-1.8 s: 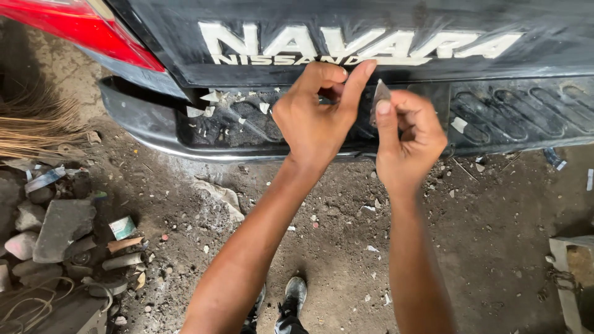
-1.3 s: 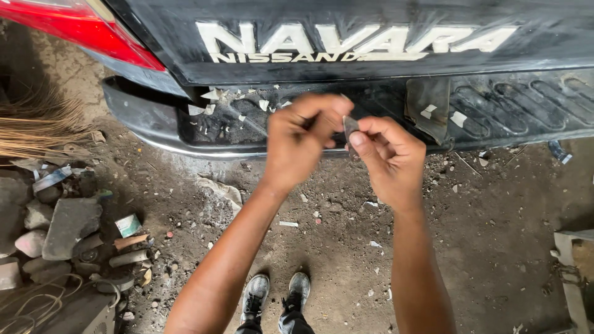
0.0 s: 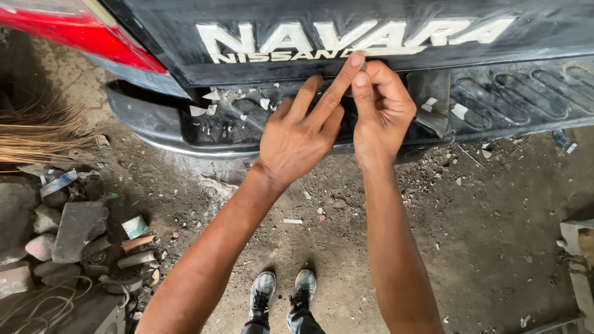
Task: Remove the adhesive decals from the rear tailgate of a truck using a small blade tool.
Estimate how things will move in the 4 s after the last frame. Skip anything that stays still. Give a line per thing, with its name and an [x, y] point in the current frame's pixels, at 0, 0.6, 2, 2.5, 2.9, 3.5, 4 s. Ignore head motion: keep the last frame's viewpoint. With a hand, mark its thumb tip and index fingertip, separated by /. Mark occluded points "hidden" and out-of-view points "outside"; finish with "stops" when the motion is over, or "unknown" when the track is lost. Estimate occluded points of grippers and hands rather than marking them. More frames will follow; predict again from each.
small pointed metal blade: [360, 72] [357, 175] [388, 256] [374, 128] [395, 97] [374, 113] [374, 103]
left hand: [328, 108]/[321, 117] [336, 150]/[343, 141] [391, 254]/[388, 249] [293, 107]/[275, 106] [287, 102]/[276, 106] [330, 154]/[333, 134] [325, 128]/[321, 114]
right hand: [358, 76]/[357, 70] [362, 180]/[365, 173] [395, 259]/[388, 246] [380, 129]/[384, 113] [399, 99]/[397, 92] [386, 110]/[381, 106] [380, 106]/[378, 99]

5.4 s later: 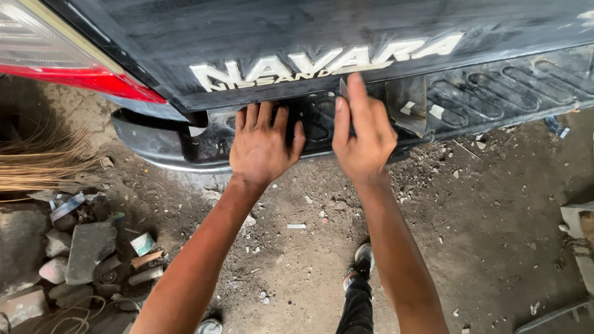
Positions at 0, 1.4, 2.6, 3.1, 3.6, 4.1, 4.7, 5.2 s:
small pointed metal blade: [343, 90] [350, 84] [348, 86] [344, 91] [342, 90] [343, 94] [360, 107] [350, 113]
left hand: [299, 126]/[284, 111] [297, 128]/[282, 115] [294, 128]/[279, 117] [294, 130]/[283, 110] [307, 132]/[325, 94] [315, 135]/[337, 92] [328, 108]/[316, 95] [337, 93]/[333, 93]
right hand: [344, 99]/[356, 78] [348, 91]/[358, 80] [345, 94]/[353, 83] [345, 90]/[351, 83] [342, 92]/[345, 85] [343, 100]/[344, 90] [358, 112]/[358, 108] [352, 117]/[354, 113]

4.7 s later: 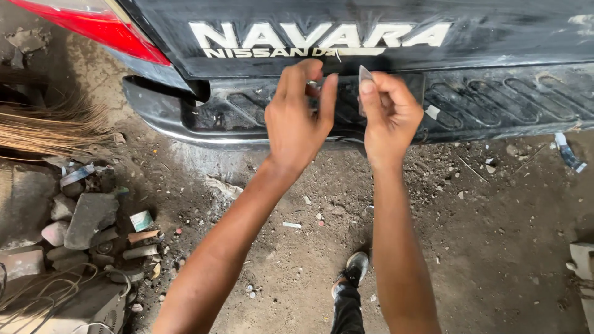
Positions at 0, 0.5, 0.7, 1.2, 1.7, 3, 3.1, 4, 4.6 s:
small pointed metal blade: [364, 83] [355, 92] [353, 93] [347, 71] [348, 65] [360, 99] [359, 78] [347, 62] [348, 56]
left hand: [329, 78]/[318, 63] [339, 62]/[337, 65] [338, 75]/[336, 70] [324, 94]/[332, 65] [317, 93]/[341, 54] [304, 99]/[296, 92] [304, 101]/[301, 81] [296, 119]/[328, 86] [296, 120]/[328, 83]
right hand: [362, 88]/[362, 84] [356, 96]/[360, 92] [353, 98]/[357, 93] [350, 72]/[351, 67] [345, 70]/[345, 61] [360, 97]/[367, 89] [359, 78]/[371, 65] [341, 70]/[358, 58] [342, 64]/[349, 62]

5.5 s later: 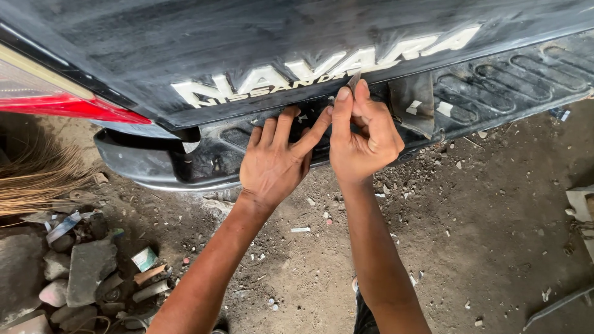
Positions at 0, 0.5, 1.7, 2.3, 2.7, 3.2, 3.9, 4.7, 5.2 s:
small pointed metal blade: [353, 83] [349, 86] [340, 93] [341, 94] [346, 95] [353, 88] [349, 87] [351, 81] [347, 76]
left hand: [305, 146]/[332, 111] [305, 145]/[329, 113] [309, 142]/[321, 112] [312, 145]/[317, 113] [304, 136]/[329, 114] [305, 135]/[335, 111] [304, 134]/[332, 111] [305, 137]/[305, 107] [303, 137]/[298, 114]
right hand: [346, 92]/[353, 95] [343, 94]/[351, 94] [339, 98]/[353, 87] [340, 99]/[350, 91] [343, 104]/[359, 91] [347, 99]/[362, 86] [343, 98]/[352, 88] [351, 90]/[360, 79] [349, 80]/[352, 72]

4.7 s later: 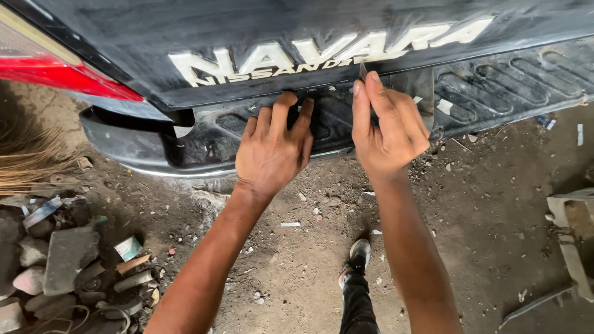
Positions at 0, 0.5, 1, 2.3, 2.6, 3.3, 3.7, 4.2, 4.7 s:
small pointed metal blade: [363, 73] [359, 68] [361, 66] [358, 64] [359, 65] [339, 91] [337, 94] [339, 96] [332, 94]
left hand: [307, 130]/[310, 98] [305, 129]/[301, 106] [303, 130]/[300, 108] [304, 129]/[299, 108] [304, 128]/[299, 110] [304, 130]/[326, 93] [302, 124]/[325, 94] [302, 124]/[327, 96] [303, 131]/[322, 103]
right hand: [361, 82]/[374, 72] [359, 72]/[365, 63] [361, 74]/[365, 64] [359, 71]/[355, 64] [361, 72]/[358, 64] [349, 88]/[360, 76] stops

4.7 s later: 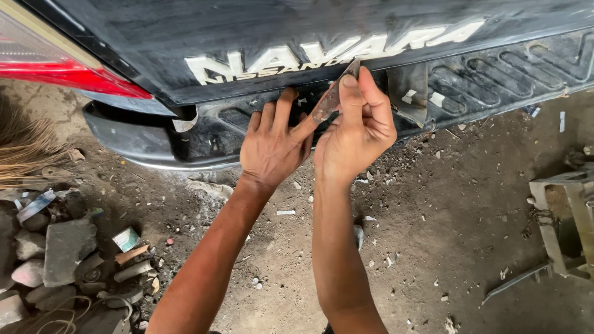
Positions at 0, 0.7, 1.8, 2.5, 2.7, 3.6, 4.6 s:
small pointed metal blade: [335, 92] [330, 95] [384, 120] [295, 119] [292, 115] [287, 111] [283, 113]
left hand: [305, 127]/[324, 101] [307, 127]/[321, 102] [296, 129]/[321, 95] [284, 143]/[283, 118] [288, 140]/[282, 115] [288, 139]/[277, 116] [285, 138]/[276, 114]
right hand: [352, 85]/[364, 72] [343, 87]/[358, 75] [395, 120]/[401, 106] [316, 121]/[305, 125] [307, 117]/[296, 120] [308, 113]/[283, 123] [303, 119]/[274, 123]

